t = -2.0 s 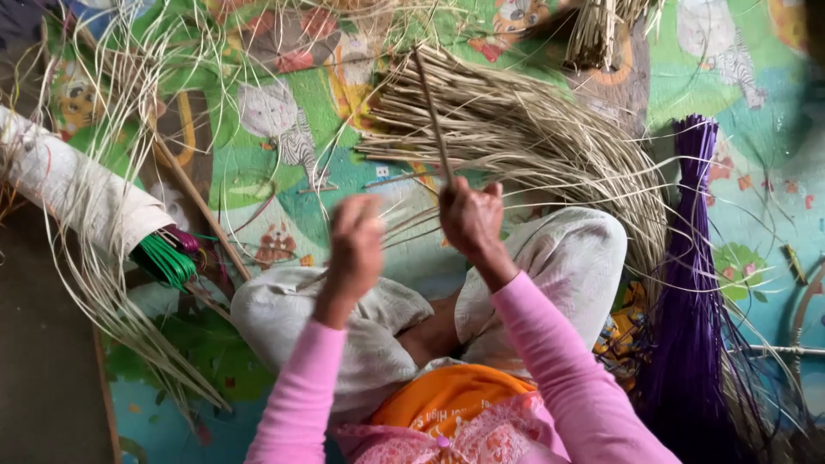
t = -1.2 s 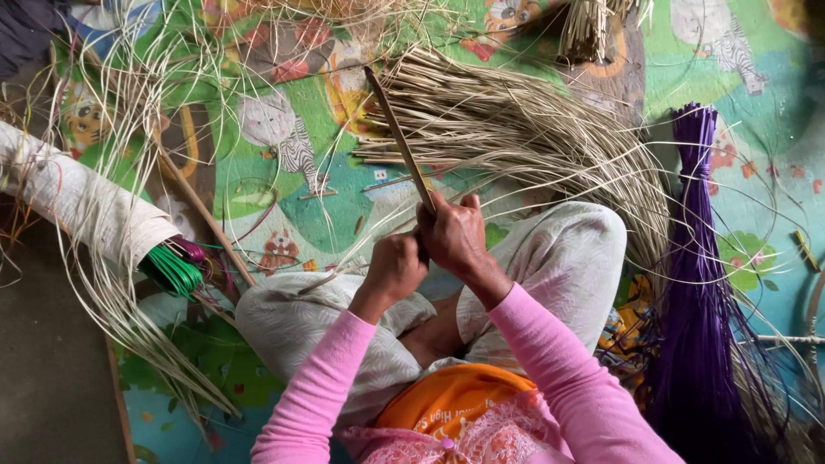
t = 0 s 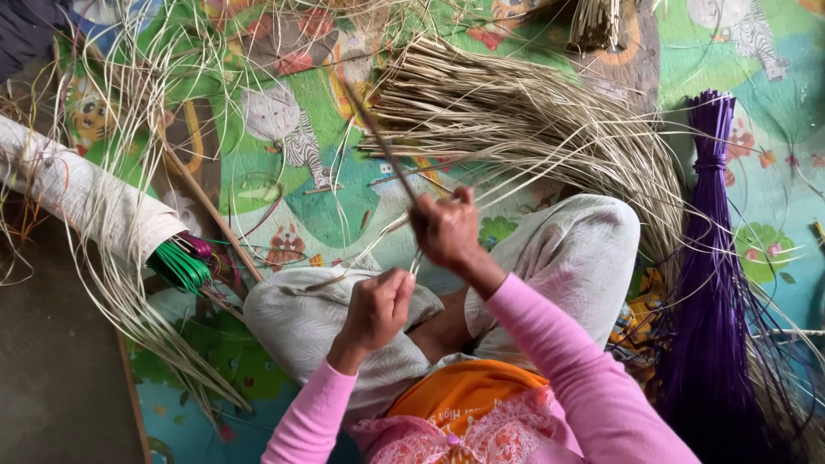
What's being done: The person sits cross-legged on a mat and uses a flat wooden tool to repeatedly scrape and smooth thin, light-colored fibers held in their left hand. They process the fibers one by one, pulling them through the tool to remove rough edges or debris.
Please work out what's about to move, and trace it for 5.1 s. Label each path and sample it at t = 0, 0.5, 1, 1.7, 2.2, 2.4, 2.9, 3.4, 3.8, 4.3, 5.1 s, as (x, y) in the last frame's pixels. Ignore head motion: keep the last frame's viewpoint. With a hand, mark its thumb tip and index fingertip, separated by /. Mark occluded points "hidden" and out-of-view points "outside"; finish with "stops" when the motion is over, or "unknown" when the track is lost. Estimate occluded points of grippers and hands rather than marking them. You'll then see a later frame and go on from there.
flat wooden scraping tool: (384, 151) (496, 83) (429, 96) (416, 118) (512, 66) (585, 25) (372, 166) (437, 110) (454, 107) (386, 140) (422, 117)
small bunch of thin pale fibers: (416, 260) (387, 225) (403, 197) (396, 203) (460, 231) (443, 239) (369, 237) (421, 258) (397, 215) (383, 218) (428, 241)
left hand: (410, 279)/(406, 295) (318, 273)/(321, 271) (440, 218)/(446, 211) (436, 225)/(436, 228) (423, 275)/(425, 289) (396, 278)/(397, 294) (404, 255)/(400, 265) (404, 306)/(404, 330) (239, 254)/(181, 235) (402, 251)/(400, 251) (417, 265)/(413, 286)
right hand: (410, 211)/(423, 218) (488, 144)/(501, 154) (443, 179)/(456, 181) (435, 191)/(448, 191) (520, 127)/(527, 140) (566, 90)/(576, 107) (402, 232)/(412, 233) (433, 169)/(439, 182) (452, 164)/(461, 177) (407, 205)/(419, 208) (440, 175)/(448, 183)

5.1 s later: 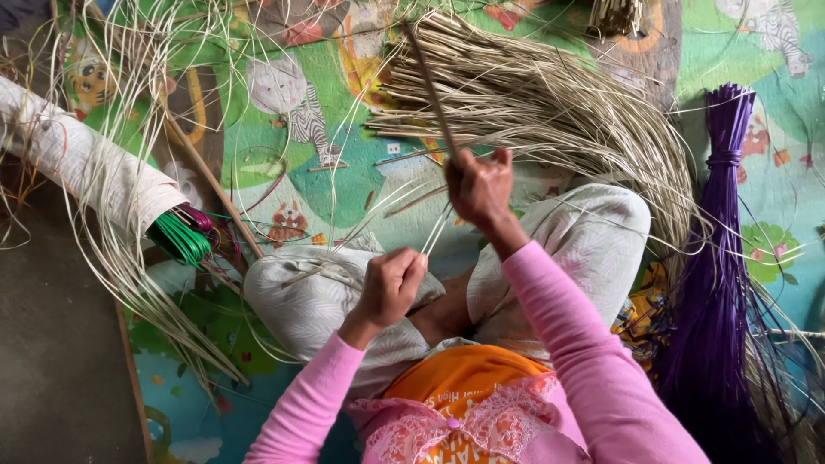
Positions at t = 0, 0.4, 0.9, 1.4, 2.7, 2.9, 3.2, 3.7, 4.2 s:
flat wooden scraping tool: (436, 103) (540, 54) (349, 168) (474, 102) (462, 78) (504, 61) (347, 188) (356, 169) (479, 76)
small bunch of thin pale fibers: (436, 232) (409, 247) (378, 248) (401, 240) (439, 237) (437, 251) (381, 254) (402, 264) (430, 257)
left hand: (424, 257)/(419, 277) (370, 287)/(373, 306) (396, 267)/(398, 279) (304, 308)/(310, 337) (412, 278)/(414, 291) (394, 306)/(396, 322) (394, 275)/(393, 286) (394, 277)/(402, 288) (384, 329)/(393, 343)
right hand: (451, 165)/(459, 174) (527, 98)/(543, 110) (384, 233)/(396, 233) (470, 151)/(469, 167) (471, 137)/(480, 144) (504, 113)/(509, 127) (378, 254)/(383, 262) (388, 221)/(398, 225) (477, 124)/(482, 143)

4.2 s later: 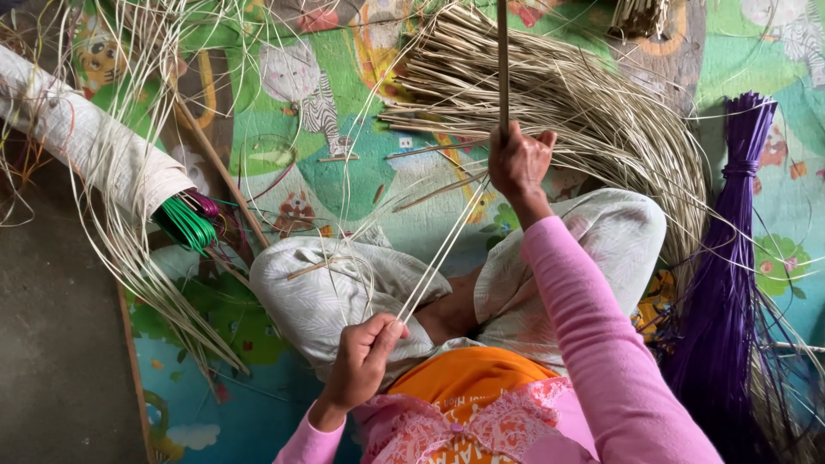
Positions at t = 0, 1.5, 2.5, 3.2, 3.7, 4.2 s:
flat wooden scraping tool: (503, 75) (589, 49) (351, 205) (475, 80) (559, 70) (493, 109)
small bunch of thin pale fibers: (441, 255) (410, 277) (383, 275) (405, 280) (349, 264) (344, 253)
single thin pale fiber: hidden hidden hidden hidden (138, 428) (74, 345)
left hand: (398, 326)/(405, 341) (366, 320)/(371, 337) (392, 300)/(388, 313) (343, 370)/(346, 387) outside (309, 267)/(302, 256)
right hand: (497, 123)/(500, 142) (555, 90)/(545, 120) (389, 277)/(400, 279) (472, 137)/(477, 156) (524, 118)/(521, 132) (469, 157)/(471, 174)

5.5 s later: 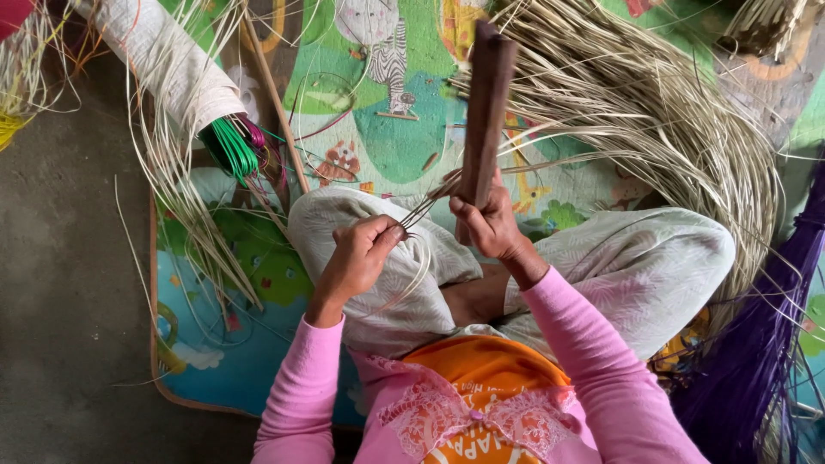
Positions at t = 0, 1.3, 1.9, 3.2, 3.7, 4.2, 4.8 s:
flat wooden scraping tool: (483, 126) (499, 79) (498, 115) (395, 142) (521, 78) (378, 178) (417, 136)
small bunch of thin pale fibers: (425, 206) (437, 225) (427, 220) (421, 230) (446, 227) (423, 206) (437, 235)
left hand: (401, 230)/(400, 242) (416, 263)/(410, 279) (410, 251)/(402, 270) (416, 246)/(410, 263) (420, 269)/(413, 291) (416, 260)/(429, 258) (432, 260)/(421, 281)
right hand: (444, 199)/(458, 224) (489, 141)/(494, 149) (468, 192)/(468, 217) (423, 200)/(429, 207) (504, 155)/(501, 159) (422, 238)/(431, 243) (441, 198)/(448, 209)

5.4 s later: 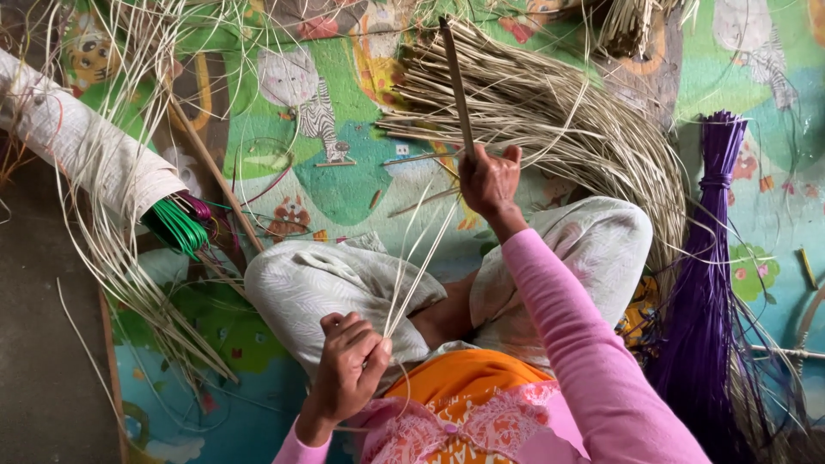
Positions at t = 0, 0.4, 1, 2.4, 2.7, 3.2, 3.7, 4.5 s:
flat wooden scraping tool: (458, 93) (450, 106) (393, 154) (336, 191) (421, 103) (627, 102) (495, 210) (531, 187)
small bunch of thin pale fibers: (415, 271) (412, 219) (406, 214) (374, 271) (408, 261) (405, 258) (391, 263) (396, 257)
left hand: (384, 340)/(373, 362) (379, 261)/(377, 239) (422, 242)/(420, 250) (381, 286)/(378, 298) (382, 307)/(380, 323) (353, 306)/(355, 321) (349, 308)/(351, 323) (344, 304)/(350, 317)
right hand: (464, 154)/(469, 170) (454, 182)/(458, 188) (426, 217)/(424, 209) (374, 248)/(386, 252) (441, 167)/(447, 177) (542, 144)/(538, 146) (463, 232)/(438, 229) (484, 206)/(474, 232)

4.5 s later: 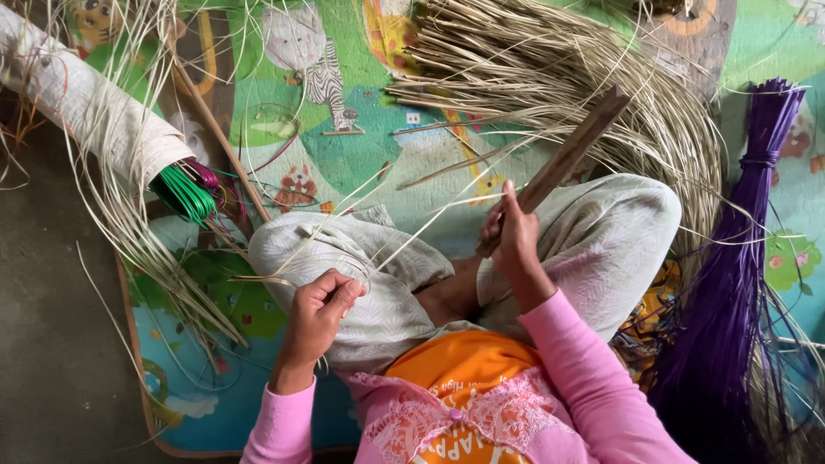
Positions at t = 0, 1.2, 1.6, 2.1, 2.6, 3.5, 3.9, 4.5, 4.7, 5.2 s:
flat wooden scraping tool: (561, 165) (381, 206) (352, 181) (354, 176) (381, 135) (408, 128) (398, 133) (369, 152) (396, 126) (526, 73)
small bunch of thin pale fibers: (412, 236) (371, 271) (391, 274) (391, 275) (401, 276) (387, 237) (382, 226) (395, 231) (418, 241) (431, 241)
left hand: (358, 283)/(364, 297) (387, 287)/(387, 290) (390, 285)/(388, 296) (374, 293)/(376, 303) (383, 323)/(379, 337) (413, 365)/(413, 297) (407, 236)/(409, 218) (408, 251)/(408, 257) (410, 248)/(415, 262) (389, 275)/(396, 292)
right hand: (507, 184)/(495, 211) (375, 268)/(387, 281) (387, 237)/(399, 242) (389, 246)/(391, 259) (409, 188)/(415, 202) (431, 181)/(442, 193) (398, 208)/(416, 216) (403, 215)/(416, 216) (420, 190)/(430, 199) (506, 108)/(520, 124)

